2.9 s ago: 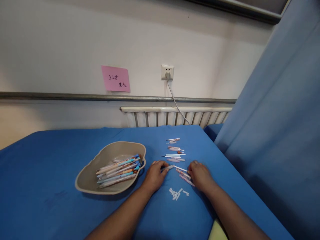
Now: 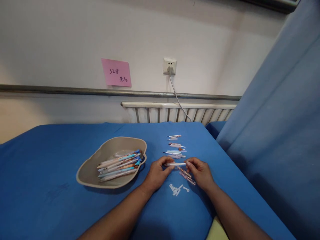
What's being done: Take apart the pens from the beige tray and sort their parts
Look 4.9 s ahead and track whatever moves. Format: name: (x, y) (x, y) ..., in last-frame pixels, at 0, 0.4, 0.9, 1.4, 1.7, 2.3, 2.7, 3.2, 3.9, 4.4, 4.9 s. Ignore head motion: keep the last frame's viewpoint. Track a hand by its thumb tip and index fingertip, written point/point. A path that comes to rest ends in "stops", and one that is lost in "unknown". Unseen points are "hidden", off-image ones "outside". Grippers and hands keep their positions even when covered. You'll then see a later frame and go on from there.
white pen refill: (177, 164) (176, 166) (180, 171) (172, 154) (174, 158) (178, 161) (179, 163) (178, 169) (181, 166) (180, 163) (180, 167)
pink patterned pen barrel: (188, 178) (188, 178) (188, 178) (185, 178) (184, 177) (190, 161) (192, 162) (190, 167) (194, 163) (198, 159) (193, 164)
left hand: (173, 166)/(173, 162) (174, 168)/(174, 161) (180, 177)/(187, 174) (172, 161)/(173, 158) (173, 163)/(174, 159) (173, 166)/(178, 163) (174, 167)/(179, 165) (177, 171)/(182, 168) (177, 170)/(181, 169) (175, 167)/(178, 165) (177, 171)/(180, 168)
right hand: (187, 162)/(185, 165) (185, 163)/(185, 168) (185, 164)/(185, 167) (186, 177)/(188, 178) (187, 176)/(187, 178) (192, 160)/(191, 163) (191, 161)/(191, 163) (186, 168)/(186, 166) (189, 164)/(191, 161) (196, 156)/(196, 155) (188, 163)/(189, 161)

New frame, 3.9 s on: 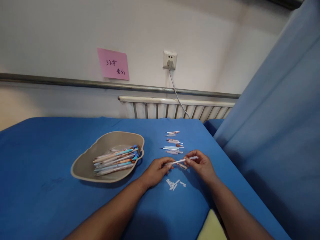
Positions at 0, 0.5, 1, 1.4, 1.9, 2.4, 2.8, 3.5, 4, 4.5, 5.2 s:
translucent pen grip section: hidden (170, 162) (169, 164) (170, 165) (171, 167) (174, 168) (175, 167) (174, 171) (175, 170) (177, 169) (175, 163)
pink patterned pen barrel: (191, 158) (196, 154) (190, 159) (187, 162) (187, 163) (186, 164) (186, 163) (185, 169) (185, 167) (187, 165) (188, 161)
left hand: (174, 165)/(178, 165) (172, 163)/(176, 161) (174, 166)/(177, 164) (176, 169)/(176, 166) (176, 170)/(179, 166) (176, 169)/(179, 167) (177, 169)/(179, 167) (177, 173)/(181, 173) (177, 171)/(180, 172) (178, 169)/(181, 171) (176, 164)/(171, 166)
right hand: (187, 159)/(188, 157) (193, 152)/(194, 151) (185, 159)/(187, 157) (181, 165)/(182, 164) (180, 165)/(182, 167) (180, 166)/(183, 168) (181, 165)/(182, 165) (179, 169)/(182, 173) (179, 168)/(181, 171) (180, 165)/(185, 169) (183, 159)/(188, 166)

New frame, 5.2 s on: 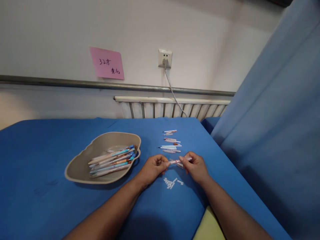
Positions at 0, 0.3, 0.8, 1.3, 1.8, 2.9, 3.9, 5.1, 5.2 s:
left hand: (172, 163)/(168, 166) (167, 156)/(168, 165) (173, 167)/(171, 163) (174, 169)/(171, 168) (173, 168)/(170, 165) (172, 167)/(170, 165) (171, 166)/(171, 164) (174, 168)/(176, 165) (173, 167)/(176, 165)
right hand: (180, 158)/(185, 165) (179, 158)/(183, 163) (178, 160)/(183, 163) (178, 161)/(181, 163) (179, 160)/(179, 162) (191, 156)/(178, 160) (191, 152)/(191, 157) stops

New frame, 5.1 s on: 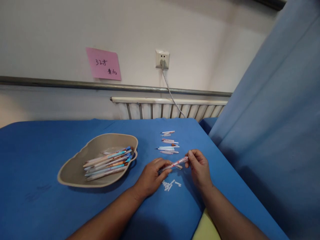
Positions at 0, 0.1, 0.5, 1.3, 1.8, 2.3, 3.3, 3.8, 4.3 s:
translucent pen grip section: (168, 167) (168, 167) (161, 158) hidden hidden hidden hidden hidden hidden
peach patterned pen barrel: (178, 167) (178, 167) (178, 167) (173, 167) (182, 151) (183, 153) (194, 149) (194, 153) (194, 153)
white pen refill: hidden hidden hidden (167, 151) (167, 151) (165, 152) (180, 153) stops
left hand: (171, 170)/(173, 166) (170, 169)/(173, 167) (157, 161)/(160, 159) (142, 164)/(146, 158) (157, 157)/(161, 151) (154, 155)/(157, 157) (162, 161)/(164, 159) stops
right hand: (189, 152)/(188, 157) (189, 152)/(186, 157) (183, 157)/(183, 163) (176, 168)/(173, 165) (181, 153)/(179, 150) (181, 152)/(181, 153) (188, 147)/(187, 155) (188, 150)/(187, 156) (188, 150)/(187, 155)

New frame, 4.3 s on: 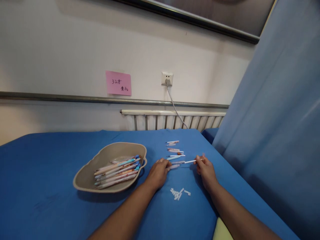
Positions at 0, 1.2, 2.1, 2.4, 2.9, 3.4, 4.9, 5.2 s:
peach patterned pen barrel: (202, 157) (190, 164) (192, 159) (191, 161) (192, 167) (190, 170) stops
white pen refill: (190, 162) (183, 172) (181, 162) (180, 163) (182, 168) (182, 171) hidden hidden
translucent pen grip section: (174, 167) (179, 176) (174, 167) (174, 167) (176, 170) (176, 171) (176, 168) (175, 166)
left hand: (169, 169)/(171, 169) (184, 176)/(185, 175) (177, 169)/(180, 164) (176, 169)/(179, 164) (177, 173)/(182, 168) (178, 174)/(180, 174) (176, 160)/(175, 170) (180, 167)/(175, 163)
right hand: (196, 155)/(195, 161) (186, 163)/(183, 166) (194, 158)/(195, 162) (193, 160)/(195, 163) (189, 166)/(194, 169) (186, 169)/(190, 172) (185, 168)/(188, 171) (185, 167)/(188, 170)

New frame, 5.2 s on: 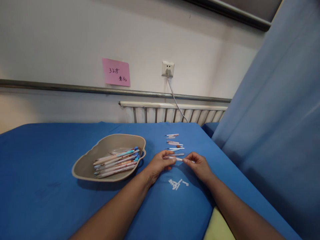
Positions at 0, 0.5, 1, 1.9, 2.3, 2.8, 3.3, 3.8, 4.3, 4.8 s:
peach patterned pen barrel: (188, 161) (187, 160) (187, 160) (185, 153) (187, 156) (187, 155) (187, 156) (188, 157) hidden hidden
translucent pen grip section: (174, 158) (174, 157) (174, 158) (172, 151) (175, 154) (172, 152) (175, 153) (173, 153) hidden hidden
left hand: (178, 159)/(174, 156) (177, 157)/(174, 157) (177, 160)/(173, 159) (170, 151)/(168, 153) (173, 153)/(170, 155) (174, 154)/(172, 150) (174, 152)/(172, 154) (174, 154)/(169, 144) (168, 162)/(169, 162) (129, 161)/(123, 165)
right hand: (183, 160)/(186, 162) (183, 159)/(186, 162) (184, 159)/(186, 162) (190, 154)/(187, 153) (184, 157)/(184, 157) (185, 156)/(185, 157) (185, 157)/(185, 157) (186, 157)/(186, 158) (187, 157)/(183, 158) (188, 157)/(185, 153)

